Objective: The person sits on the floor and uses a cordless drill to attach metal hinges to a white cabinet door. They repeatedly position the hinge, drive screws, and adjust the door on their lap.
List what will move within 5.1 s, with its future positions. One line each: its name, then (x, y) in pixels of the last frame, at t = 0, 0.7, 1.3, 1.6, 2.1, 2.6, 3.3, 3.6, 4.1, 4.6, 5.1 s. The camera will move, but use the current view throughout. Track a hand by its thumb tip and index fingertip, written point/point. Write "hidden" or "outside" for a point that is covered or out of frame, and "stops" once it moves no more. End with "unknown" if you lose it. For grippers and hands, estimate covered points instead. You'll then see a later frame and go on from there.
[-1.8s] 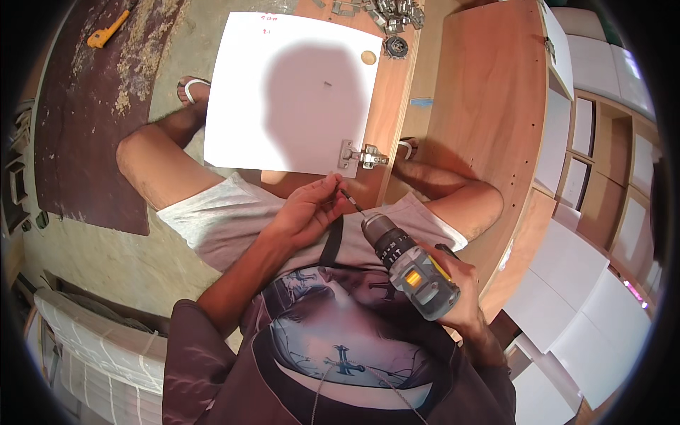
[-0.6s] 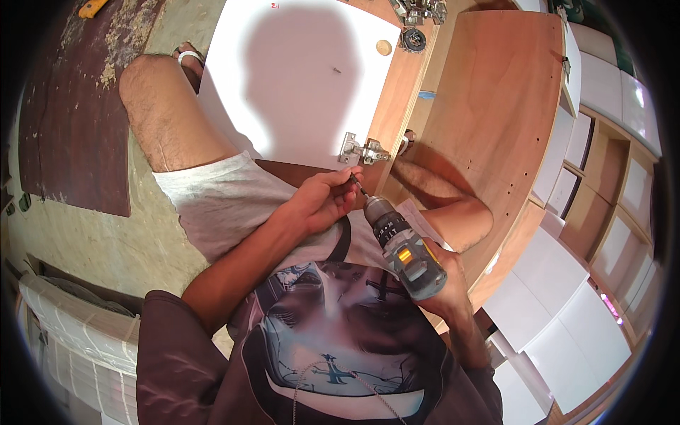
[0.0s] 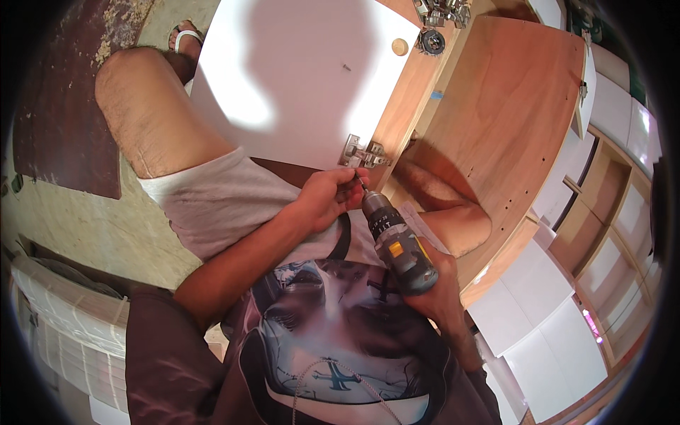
grey and yellow cordless drill: (398, 244) (402, 240) (401, 239) (402, 240) (401, 240) (403, 240) (413, 246) (414, 250) (410, 271) (417, 269) (405, 270)
small dark screw: (357, 175) (353, 172) (352, 172) (352, 173) (352, 172) hidden hidden hidden (335, 193) (337, 196) (344, 185)
left hand: (349, 170)/(364, 173) (351, 173)/(362, 175) (351, 172)/(362, 174) (351, 172)/(362, 174) (350, 172)/(362, 174) (347, 177)/(353, 185) (352, 170)/(352, 161) (347, 166)/(347, 160) (330, 186)/(333, 183) (334, 189)/(339, 191) (341, 179)/(348, 175)
right hand: (389, 272)/(402, 245) (389, 268)/(402, 242) (389, 266)/(402, 242) (389, 266)/(402, 243) (389, 267)/(402, 242) (391, 265)/(401, 238) (403, 274)/(412, 242) (405, 277)/(413, 250) (397, 301)/(406, 276) (400, 301)/(408, 281) (394, 301)/(404, 272)

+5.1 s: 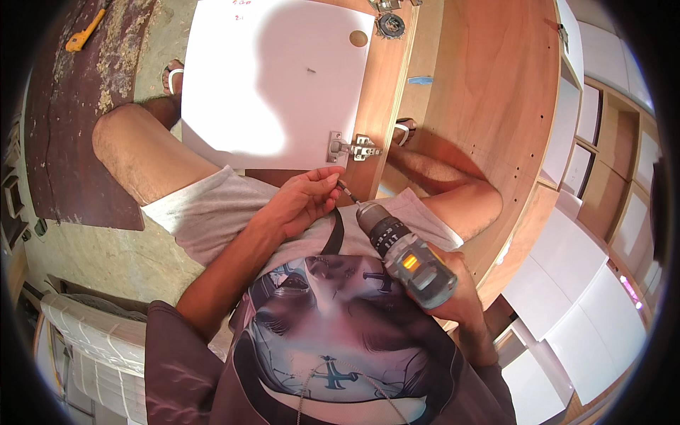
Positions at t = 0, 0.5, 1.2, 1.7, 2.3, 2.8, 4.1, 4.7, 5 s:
grey and yellow cordless drill: (407, 256) (386, 249) (389, 233) (391, 233) (394, 233) (393, 233) (387, 224) (386, 220) (385, 218)
small dark screw: (338, 182) (343, 178) (342, 172) (342, 172) (343, 172) (342, 172) (337, 164) stops
left hand: (333, 177)/(341, 173) (337, 172)/(349, 172) (336, 173)/(350, 171) (336, 172)/(350, 171) (336, 172)/(348, 172) (335, 172)/(348, 172) (431, 255)/(431, 227) (430, 247)/(426, 225) (428, 248)/(422, 228)
right hand: (400, 289)/(407, 259) (380, 277)/(393, 247) (383, 267)/(396, 237) (383, 265)/(395, 233) (385, 261)/(397, 232) (385, 260)/(396, 232) (390, 262)/(403, 245) (389, 262)/(400, 235) (384, 266)/(398, 234)

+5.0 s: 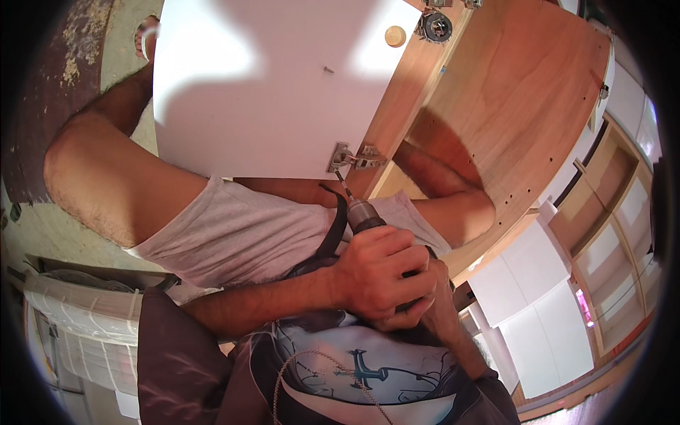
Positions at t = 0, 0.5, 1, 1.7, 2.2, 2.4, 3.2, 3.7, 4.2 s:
grey and yellow cordless drill: (385, 253) (382, 255) (380, 254) (378, 252) (376, 250) (375, 250) (386, 251) (447, 242) (435, 257)
left hand: (422, 297)/(422, 284) (417, 299)/(420, 288) (415, 298)/(417, 287) (413, 297)/(415, 283) (412, 295)/(414, 280) (410, 292)/(408, 280) (400, 264)/(410, 249) (311, 53)/(313, 34) (328, 106)/(323, 105)
right hand: (376, 292)/(393, 264) (376, 290)/(387, 266) (375, 290)/(384, 263) (374, 282)/(383, 256) (373, 279)/(380, 249) (374, 276)/(377, 251) (367, 260)/(378, 234) (421, 258)/(428, 245) (408, 278)/(417, 263)

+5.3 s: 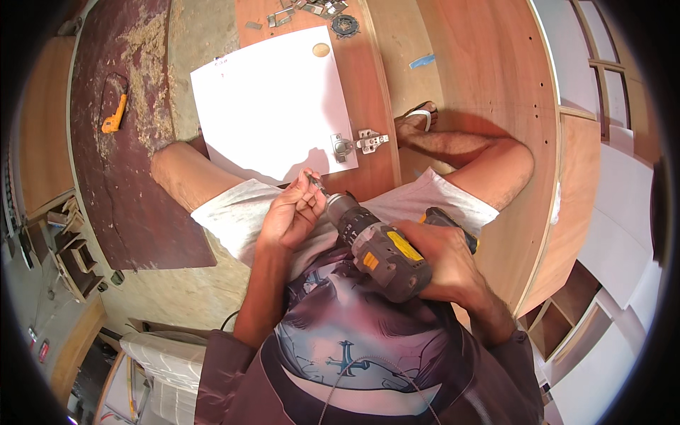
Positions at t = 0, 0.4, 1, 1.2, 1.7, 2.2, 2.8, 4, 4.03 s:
grey and yellow cordless drill: (380, 250) (401, 231) (436, 205) (435, 202) (396, 202) (404, 187) (406, 183) (386, 173) (388, 174)
small dark screw: (314, 181) (321, 175) (333, 154) (333, 154) (349, 148) (347, 145) (346, 145) (335, 141) (335, 142)
left hand: (301, 174)/(309, 172) (313, 171)/(320, 170) (328, 154)/(344, 156) (329, 155)/(344, 156) (349, 150)/(359, 145) (350, 150)/(358, 145) (349, 149)/(357, 144) (399, 177)/(385, 160) (423, 186)/(408, 165)
right hand: (395, 274)/(394, 236) (401, 263)/(406, 228) (424, 246)/(422, 217) (424, 244)/(422, 213) (388, 239)/(404, 201) (394, 225)/(404, 190) (397, 221)/(407, 188) (404, 218)/(411, 195) (406, 218)/(412, 195)

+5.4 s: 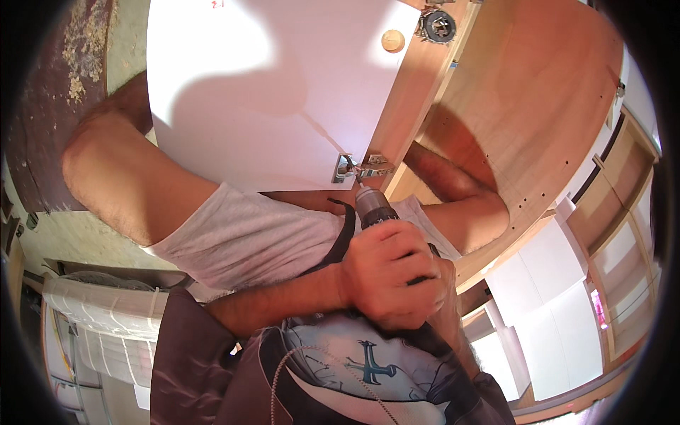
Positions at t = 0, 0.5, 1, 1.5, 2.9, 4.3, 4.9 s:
grey and yellow cordless drill: (393, 244) (456, 254) (503, 225) (493, 146) (485, 146) stops
metal cabinet hinge: hidden hidden hidden outside (422, 348) (379, 271) (377, 305)
left hand: (430, 295)/(432, 284) (385, 70)/(376, 54) outside outside (344, 221)/(353, 176) (309, 152)/(313, 110) (278, 115)/(285, 107)
right hand: (386, 283)/(392, 257) (424, 268)/(436, 243) (443, 187)/(466, 176) (412, 113)/(454, 95) (369, 199)/(376, 161) (328, 157)/(339, 129) (342, 159)/(359, 155)

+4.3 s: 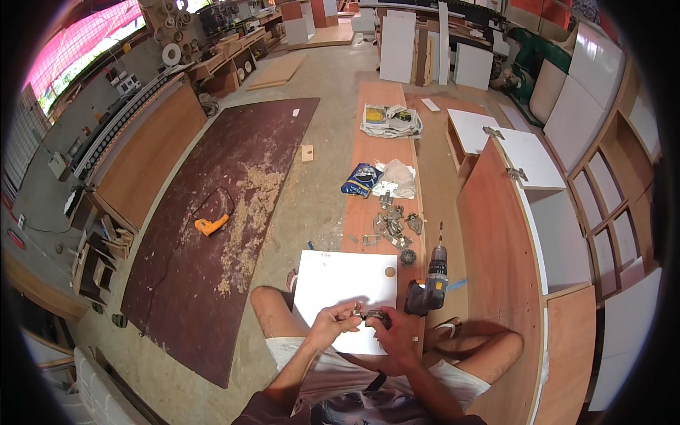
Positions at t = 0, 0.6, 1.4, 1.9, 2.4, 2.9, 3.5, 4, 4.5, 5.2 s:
grey and yellow cordless drill: (431, 285) (431, 285) (428, 279) (432, 281) (435, 285) (434, 283) (440, 285) (438, 283) (439, 284) (446, 288)
white cabinet door: (344, 299) (344, 299) (344, 299) (344, 299) (344, 299) (350, 299) (354, 307) stops
metal cabinet hinge: (370, 316) (366, 318) (369, 282) (398, 280) (410, 272) (412, 273) (416, 281) stops
left hand: (359, 319)/(361, 306) (345, 300)/(349, 303) (348, 279)/(344, 275) (365, 272)/(365, 272) (380, 267)/(373, 266) (382, 274)/(383, 254) (385, 280)/(386, 263) (401, 258)/(391, 254) (400, 251)/(392, 250) (385, 289)/(386, 274)
right hand: (367, 320)/(373, 313) (374, 321)/(376, 311) (415, 284)/(442, 255) (430, 270)/(433, 266) (437, 273)/(440, 267) (437, 268)/(439, 265) (446, 266)/(447, 266) (440, 268)/(442, 267) (442, 269)/(443, 267) (452, 275)/(452, 272)

